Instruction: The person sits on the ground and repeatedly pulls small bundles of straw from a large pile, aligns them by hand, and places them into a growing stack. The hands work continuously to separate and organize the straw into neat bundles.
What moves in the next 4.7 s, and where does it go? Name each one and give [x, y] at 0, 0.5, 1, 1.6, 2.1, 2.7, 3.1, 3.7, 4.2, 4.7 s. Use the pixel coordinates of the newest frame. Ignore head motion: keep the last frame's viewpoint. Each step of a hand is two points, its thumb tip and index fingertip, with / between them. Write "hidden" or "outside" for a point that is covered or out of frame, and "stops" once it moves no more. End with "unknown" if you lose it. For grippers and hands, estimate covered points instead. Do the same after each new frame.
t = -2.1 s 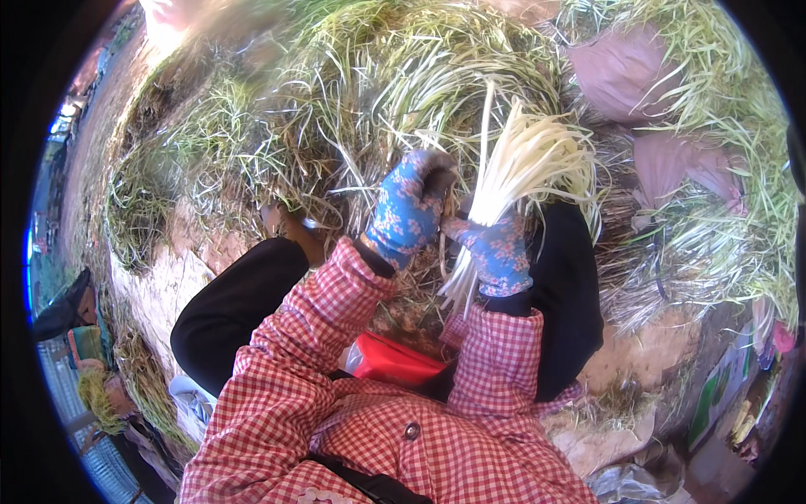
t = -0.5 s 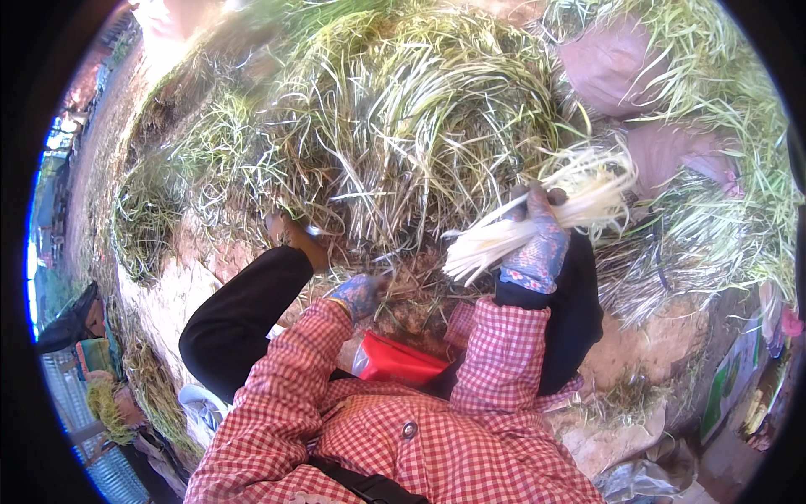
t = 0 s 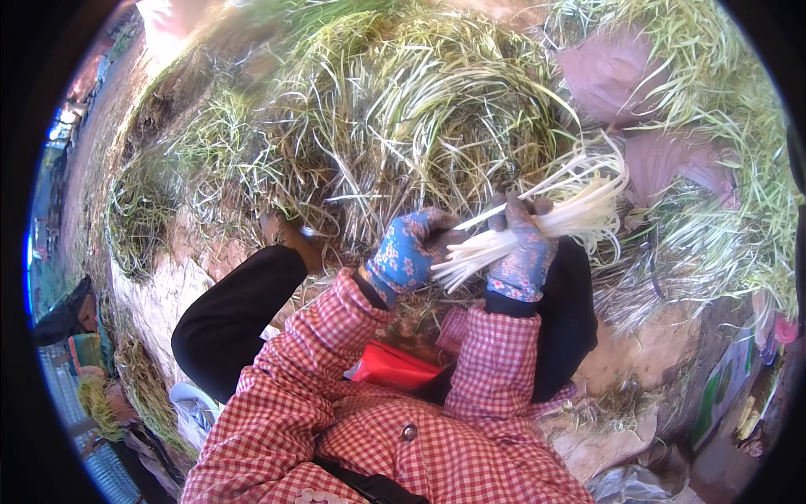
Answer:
bundle of pale peeled stalks: [534, 229] [530, 234] [535, 222] [579, 283] [531, 257] [523, 234] [525, 237] [530, 246] [548, 254] [537, 241]
single pale stalk: [516, 203] [504, 216] hidden hidden hidden hidden hidden hidden hidden hidden
pale green leafy stalk: hidden hidden hidden [426, 158] [343, 176] [438, 165] [389, 189] [426, 316] hidden hidden
left hand: [453, 239]/[455, 226] [398, 227]/[398, 206] [476, 245]/[480, 234] [450, 192]/[445, 195] [347, 236]/[349, 209] [418, 212]/[413, 203] [392, 227]/[388, 223] [404, 289]/[399, 284] [387, 290]/[371, 282] [442, 193]/[431, 177]
right hand: [512, 200]/[538, 203] [556, 209]/[559, 209] [533, 220]/[547, 179] [621, 286]/[638, 275] [559, 253]/[571, 229] [512, 213]/[530, 203] [523, 211]/[543, 203] [561, 213]/[567, 209] [578, 226]/[590, 216] [557, 215]/[564, 208]

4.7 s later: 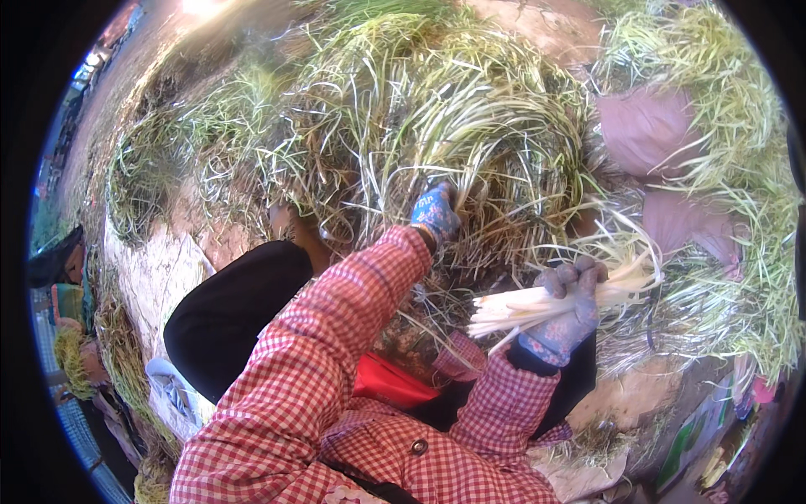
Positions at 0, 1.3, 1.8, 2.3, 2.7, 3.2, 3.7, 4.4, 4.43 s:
bundle of pale peeled stalks: [567, 296] [532, 257] [537, 262] [529, 251] [553, 280] [562, 285] [582, 302] [558, 260] [562, 259]
single pale stalk: [471, 170] [483, 227] [500, 236] [492, 225] [488, 241] [515, 254] [509, 237] [547, 240] [547, 240]
left hand: [467, 220]/[458, 201] [453, 264]/[448, 254] [449, 244]/[447, 239] [460, 245]/[457, 235] [346, 187]/[343, 186] [414, 214]/[415, 184] [355, 207]/[352, 196] [491, 258]/[497, 242] [505, 265]/[512, 251]
right hand: [591, 276]/[597, 269] [487, 242]/[503, 239] [490, 244]/[512, 238] [472, 244]/[495, 233] [527, 241]/[544, 236] [573, 253]/[585, 248] [606, 267]/[607, 261] [543, 243]/[553, 225] [544, 245]/[554, 226]

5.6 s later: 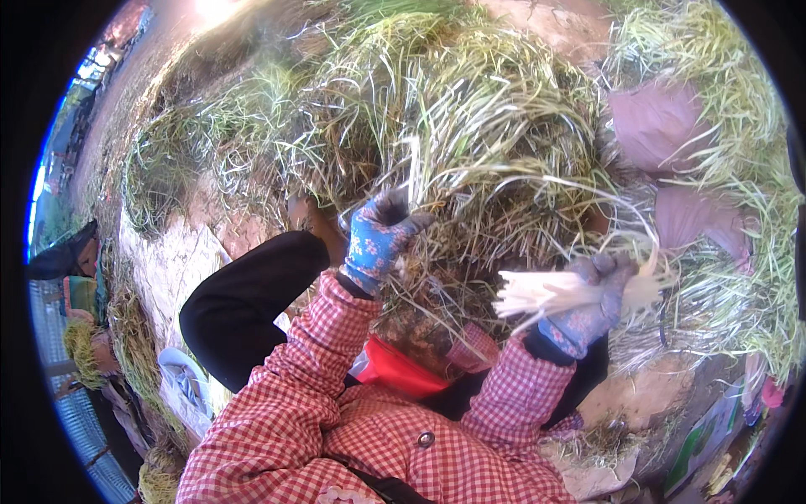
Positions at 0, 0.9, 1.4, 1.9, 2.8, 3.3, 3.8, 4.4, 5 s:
bundle of pale peeled stalks: [582, 290] [579, 286] [669, 345] [668, 457] [556, 278] [552, 271] [541, 246] [550, 244] [561, 253]
small tuft of straw: [416, 176] [426, 172] [430, 170] [523, 320] hidden hidden hidden hidden hidden
single pale stalk: hidden hidden hidden hidden [458, 171] [474, 200] [503, 217] [531, 205] [537, 216]
left hand: [424, 215]/[415, 202] [456, 371]/[469, 355] [432, 204]/[427, 196] [492, 327]/[491, 326] [452, 213]/[447, 201] [459, 235]/[456, 224] [448, 244]/[454, 233] [501, 209]/[503, 206] [447, 233]/[451, 204]
right hand: [627, 273]/[627, 260] [627, 261]/[619, 252] [707, 403]/[712, 391] [716, 403]/[717, 394] [584, 244]/[581, 244] [544, 234]/[549, 234] [493, 228]/[507, 221] [512, 226]/[520, 226] [530, 226]/[546, 228]

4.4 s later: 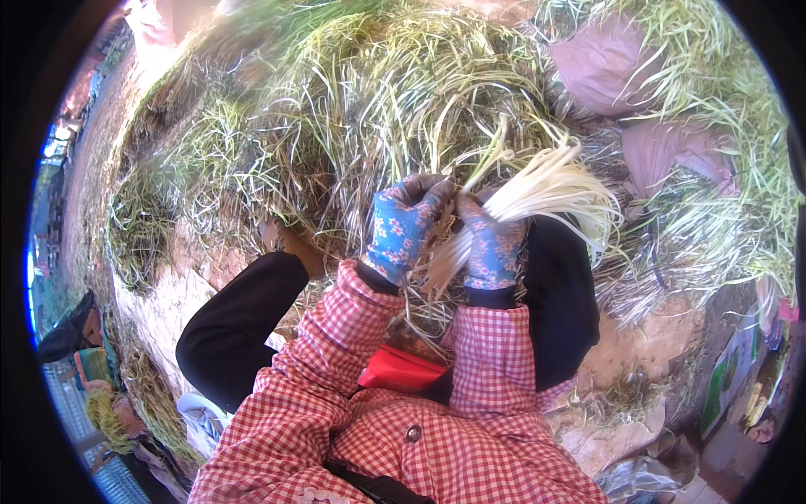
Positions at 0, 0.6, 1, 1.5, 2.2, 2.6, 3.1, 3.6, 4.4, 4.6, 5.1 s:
bundle of pale peeled stalks: [506, 209] [519, 215] [506, 205] [519, 215] [555, 241] [560, 242] [545, 235] [543, 236] [509, 216] [495, 206] [474, 207]
single pale stalk: [476, 174] [485, 184] [451, 165] [432, 170] [480, 209] [522, 210] [516, 208] [525, 206] [496, 167] [514, 163] hidden
left hand: [445, 185]/[448, 182] [402, 223]/[401, 193] [449, 198]/[450, 186] [412, 204]/[415, 165] [330, 220]/[327, 214] [386, 235]/[380, 220] [437, 231]/[437, 187] [409, 178]/[412, 192] [449, 219]/[453, 203] [452, 239]/[457, 228] [395, 212]/[391, 203]
right hand: [462, 200]/[470, 198] [479, 195]/[498, 193] [451, 198]/[468, 196] [482, 191]/[492, 193] [555, 198]/[566, 200] [566, 205]/[586, 201] [526, 194]/[550, 193] [544, 195]/[552, 192] [487, 189]/[510, 164] [461, 191]/[483, 174] [443, 201]/[462, 183]

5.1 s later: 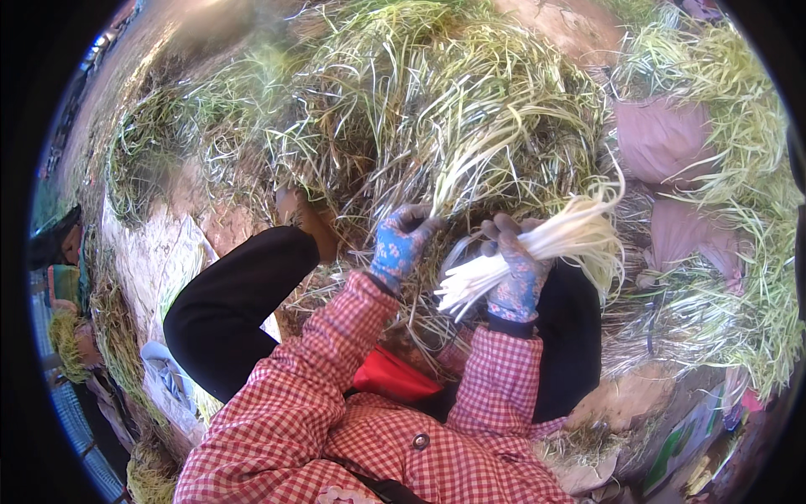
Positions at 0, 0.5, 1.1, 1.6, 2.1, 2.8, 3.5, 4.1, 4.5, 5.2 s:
bundle of pale peeled stalks: [531, 249] [547, 251] [572, 276] [584, 289] [603, 307] [558, 250] [570, 283] [564, 279] [571, 281] [560, 253]
single pale stalk: [453, 176] [523, 220] [509, 233] [556, 251] [541, 257] hidden hidden hidden hidden hidden
single pale stalk: hidden hidden hidden hidden hidden hidden hidden [448, 227] [469, 193] [521, 219]
left hand: [437, 223]/[434, 212] [473, 251]/[476, 238] [346, 218]/[342, 220] [460, 257]/[470, 233] [373, 207]/[360, 179] [512, 271]/[526, 252] [486, 366]/[496, 353] [448, 277]/[444, 246] [454, 236]/[460, 225] [468, 229]/[468, 231]
right hand: [505, 236]/[526, 222] [502, 237]/[525, 227] [567, 238]/[577, 238] [589, 252]/[601, 253] [643, 293]/[639, 276] [543, 235]/[557, 217] [580, 256]/[595, 244] [565, 256]/[582, 242] [564, 263]/[586, 250] [507, 239]/[529, 228]

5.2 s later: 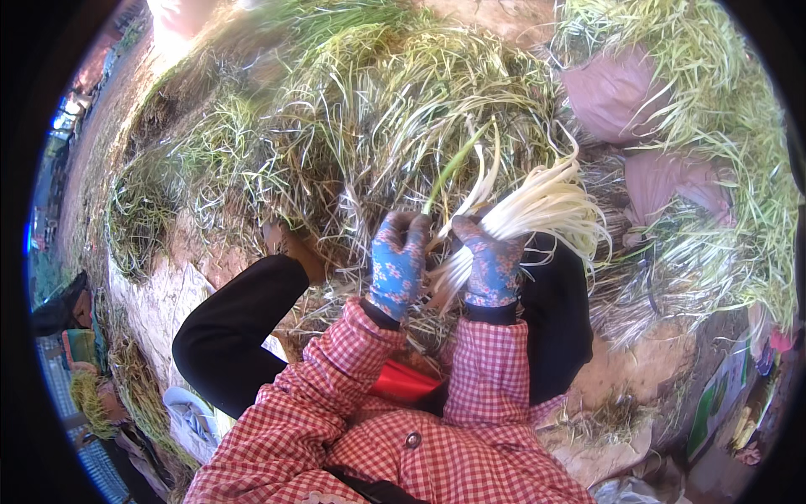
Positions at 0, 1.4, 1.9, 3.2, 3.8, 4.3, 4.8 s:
bundle of pale peeled stalks: [514, 224] [507, 223] [504, 226] [534, 248] [519, 241] stops
single pale stalk: [469, 202] [444, 174] [425, 176] [500, 219] [461, 185] hidden hidden
left hand: [421, 222]/[423, 225] [432, 224]/[429, 208] [416, 236]/[414, 218] [359, 273]/[355, 270] [385, 247]/[390, 232] [464, 242]/[460, 239] [419, 179]/[414, 168]
right hand: [457, 222]/[478, 208] [456, 218]/[480, 210] [454, 223]/[472, 206] [550, 212]/[542, 204] [523, 214]/[530, 202] [496, 213]/[511, 194] [532, 217]/[542, 206]

